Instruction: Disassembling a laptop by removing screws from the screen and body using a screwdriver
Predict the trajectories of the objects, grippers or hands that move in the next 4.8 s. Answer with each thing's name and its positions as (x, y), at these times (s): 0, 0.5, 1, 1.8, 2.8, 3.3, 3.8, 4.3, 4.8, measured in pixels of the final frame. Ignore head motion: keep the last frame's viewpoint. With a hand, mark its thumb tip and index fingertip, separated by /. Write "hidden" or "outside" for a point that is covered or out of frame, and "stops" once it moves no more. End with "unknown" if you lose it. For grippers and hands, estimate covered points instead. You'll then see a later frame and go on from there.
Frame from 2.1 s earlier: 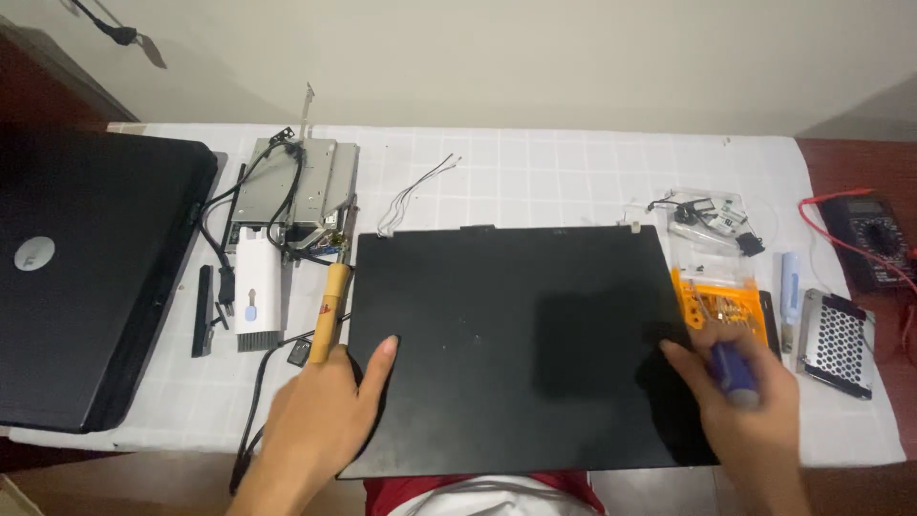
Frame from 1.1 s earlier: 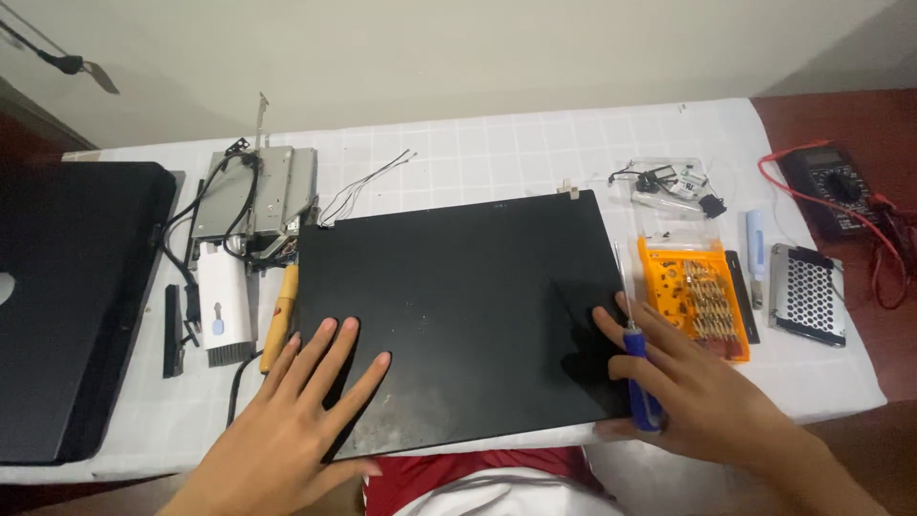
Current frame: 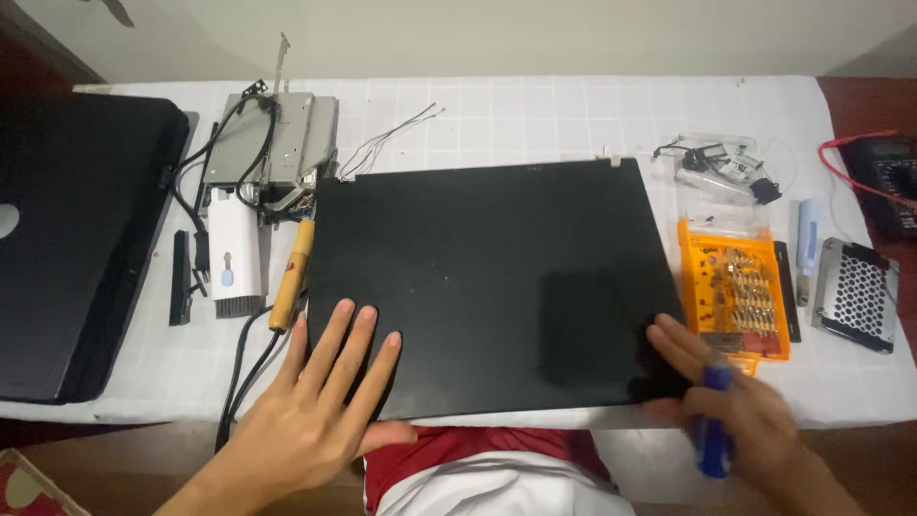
blue and grey screwdriver: (716, 384) (706, 407) (895, 334) (728, 309) (574, 388) (594, 368) (601, 374) (707, 238) (700, 219)
black laptop screen lid: (490, 284) (485, 295) (538, 238) hidden hidden hidden (474, 45) stops
black laptop base with keyboard: hidden hidden (480, 364) (491, 291) (474, 302) (469, 289) (476, 295) stops
left hand: (419, 440)/(397, 340) (453, 440)/(429, 355) (419, 341)/(378, 264) unknown
right hand: (676, 406)/(659, 373) (643, 453)/(662, 435) (850, 360)/(857, 351) (720, 312)/(687, 290) (576, 440)/(531, 383) (585, 413)/(599, 405) (581, 445)/(605, 412) (673, 221)/(656, 211) (666, 211)/(658, 207)

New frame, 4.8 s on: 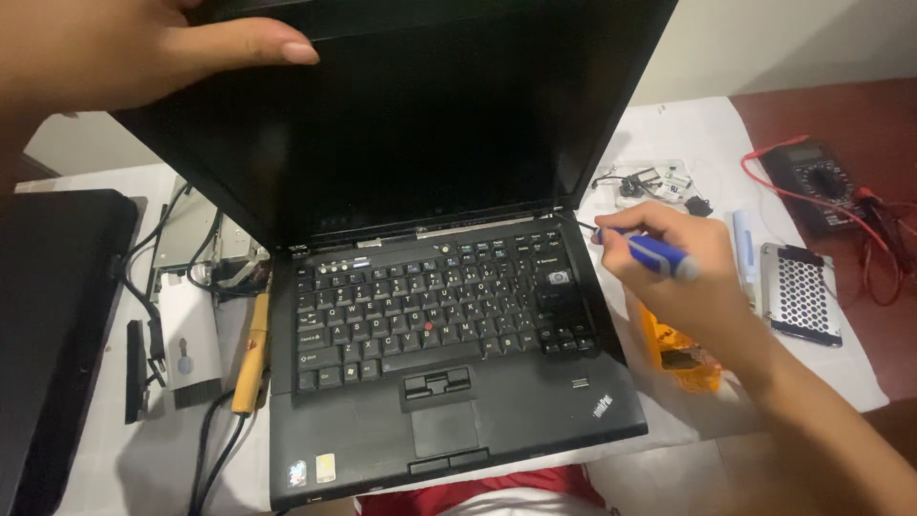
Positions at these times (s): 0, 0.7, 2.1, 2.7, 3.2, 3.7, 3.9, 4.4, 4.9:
blue and grey screwdriver: (639, 248) (627, 201) (600, 196) (640, 204) (318, 255) (308, 268) (293, 289) (266, 307) (271, 299)
black laptop screen lid: (408, 118) (417, 114) (408, 101) (399, 108) (400, 112) (390, 114) (394, 115) stops
left hand: (300, 55)/(173, 45) (307, 54)/(206, 44) (352, 22)/outside outside (304, 10)/outside (300, 8)/outside (298, 9)/outside (303, 16)/outside (306, 19)/outside
right hand: (607, 245)/(600, 241) (588, 182)/(603, 220) (602, 209)/(629, 174) (653, 172)/(687, 193) (329, 259)/(364, 266) (321, 291)/(345, 286) (283, 327)/(316, 336) (276, 360)/(262, 358) (229, 378)/(311, 339)

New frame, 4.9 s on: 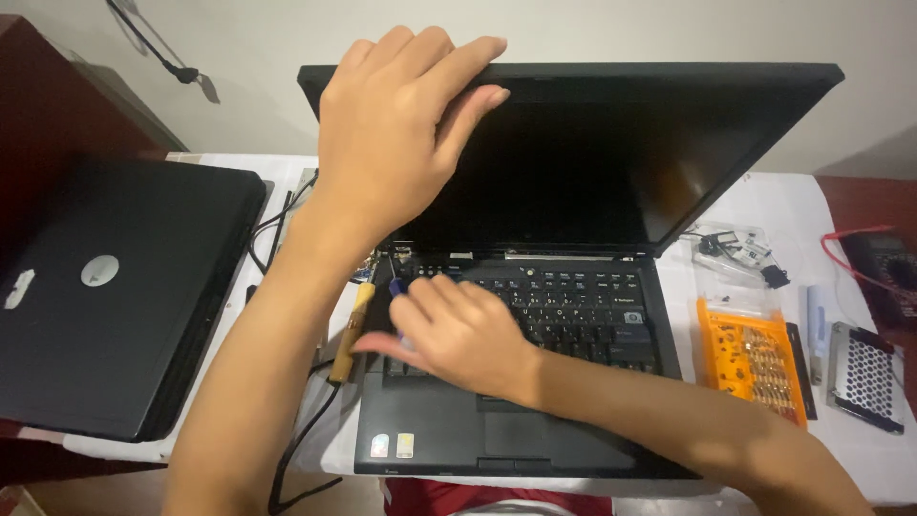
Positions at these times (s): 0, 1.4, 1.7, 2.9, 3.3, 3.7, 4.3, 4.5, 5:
blue and grey screwdriver: (397, 288) (724, 236) (725, 236) (758, 237) (798, 254) (684, 286) (699, 312) (696, 312) (776, 245)
black laptop screen lid: (547, 163) (556, 154) (545, 165) (568, 164) (537, 215) (514, 316) (529, 340) (528, 350) (543, 353)
left hand: (498, 82)/(493, 49) (494, 92)/(468, 77) (357, 164)/(311, 123) (364, 158)/(366, 145) (330, 182)/(344, 188) (376, 272)/(384, 277) (385, 290)/(375, 273) (387, 311)/(365, 287) (516, 289)/(514, 260)
right hand: (353, 347)/(424, 327) (686, 206)/(708, 206) (682, 207)/(710, 221) (729, 203)/(773, 197) (721, 245)/(746, 234) (638, 293)/(698, 317) (649, 324)/(701, 375) (650, 324)/(705, 371) (793, 198)/(754, 239)

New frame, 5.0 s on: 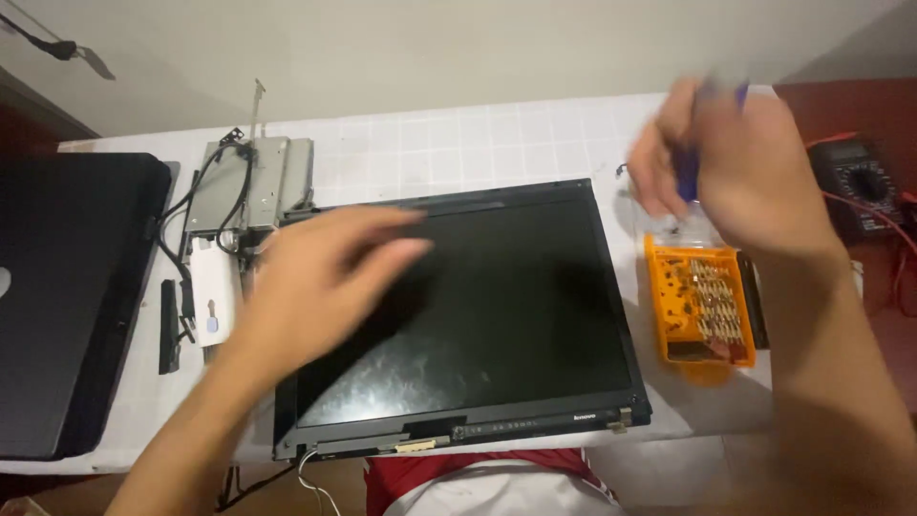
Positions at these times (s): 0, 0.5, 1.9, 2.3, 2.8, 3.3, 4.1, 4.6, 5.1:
blue and grey screwdriver: (691, 165) (629, 102) (618, 100) (610, 103) (618, 101) (620, 95) (631, 81) (598, 100) (623, 92)
black laptop screen lid: (458, 315) (456, 321) (461, 311) (458, 308) (460, 305) (463, 300) (462, 299) (458, 304) (460, 295)
left hand: (417, 250)/(420, 217) (603, 165)/(605, 160) (598, 152)/(605, 153) (597, 152)/(607, 146) (608, 149)/(615, 122) (603, 140)/(609, 98) (603, 150)/(614, 142) (599, 169)/(574, 163) (599, 156)/(603, 147)
right hand: (701, 105)/(671, 161) (641, 45)/(624, 54) (603, 113)/(625, 65) (604, 113)/(587, 81) (603, 107)/(604, 71) (595, 114)/(612, 61) (606, 109)/(613, 78) (584, 130)/(599, 91) (598, 121)/(610, 86)

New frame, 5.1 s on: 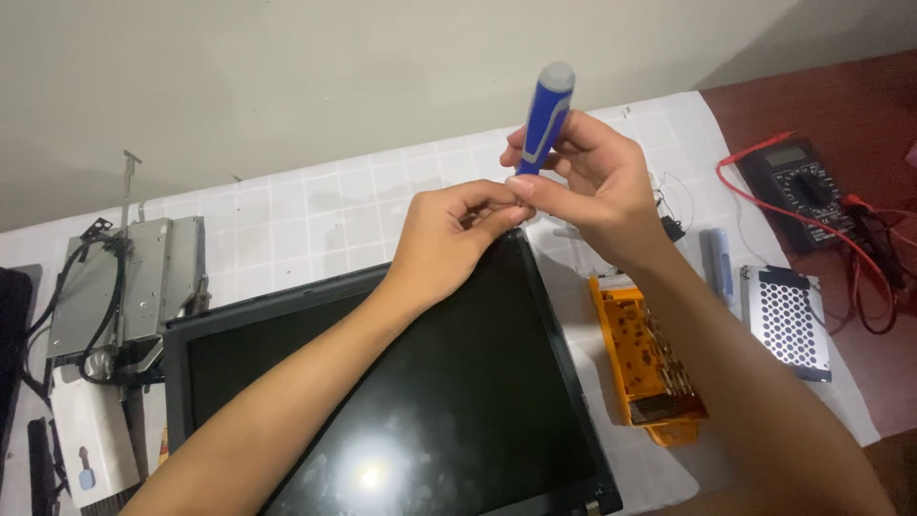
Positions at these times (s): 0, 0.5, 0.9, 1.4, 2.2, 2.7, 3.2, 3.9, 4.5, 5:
blue and grey screwdriver: (536, 148) (524, 153) (536, 145) (514, 155) (533, 140) (516, 164) (545, 156) (546, 126) (586, 107) (548, 131)
black laptop screen lid: (387, 398) (389, 399) (386, 400) (389, 401) (387, 399) (389, 402) (389, 402) (384, 398) (392, 407) (408, 416)
left hand: (525, 212)/(529, 201) (524, 220)/(509, 214) (531, 214)/(534, 199) (529, 224)/(506, 215) (529, 215)/(533, 198) (523, 224)/(505, 211) (527, 221)/(518, 209) (514, 263)/(490, 234) (524, 258)/(505, 246) (255, 312)/(219, 272)
right hand: (513, 184)/(521, 141) (501, 197)/(515, 147) (511, 185)/(519, 151) (500, 194)/(507, 158) (515, 179)/(505, 153) (497, 198)/(496, 178) (507, 188)/(501, 161) (536, 142)/(522, 142) (577, 113)/(560, 114) (529, 144)/(531, 133)

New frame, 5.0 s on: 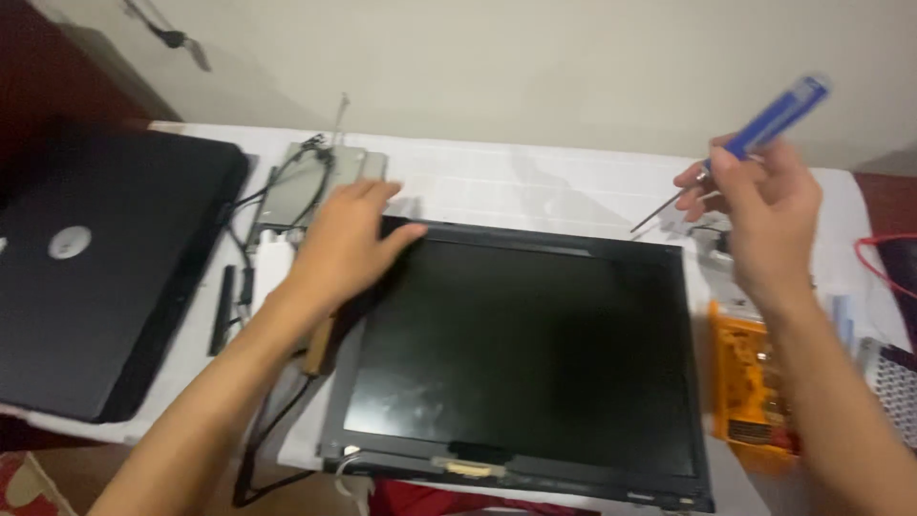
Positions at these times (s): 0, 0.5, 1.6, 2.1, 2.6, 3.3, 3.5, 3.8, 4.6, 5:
blue and grey screwdriver: (734, 149) (483, 180) (341, 192) (334, 187) (323, 185) (326, 192) (333, 187) (332, 190) (334, 183) (325, 188)
left hand: (429, 231)/(409, 194) (364, 268)/(370, 237) (354, 247)/(344, 238) (359, 248)/(349, 239) (353, 241)/(354, 230) (351, 241)/(343, 237) (352, 235)/(345, 235) (349, 238)/(342, 235) (349, 235)/(348, 234) (355, 241)/(342, 239)
right hand: (713, 156)/(714, 149) (464, 207)/(459, 177) (348, 214)/(345, 188) (327, 224)/(334, 192) (328, 207)/(304, 206) (329, 208)/(309, 215) (322, 234)/(318, 200) (323, 227)/(326, 197) (329, 226)/(335, 195) (329, 213)/(314, 209)

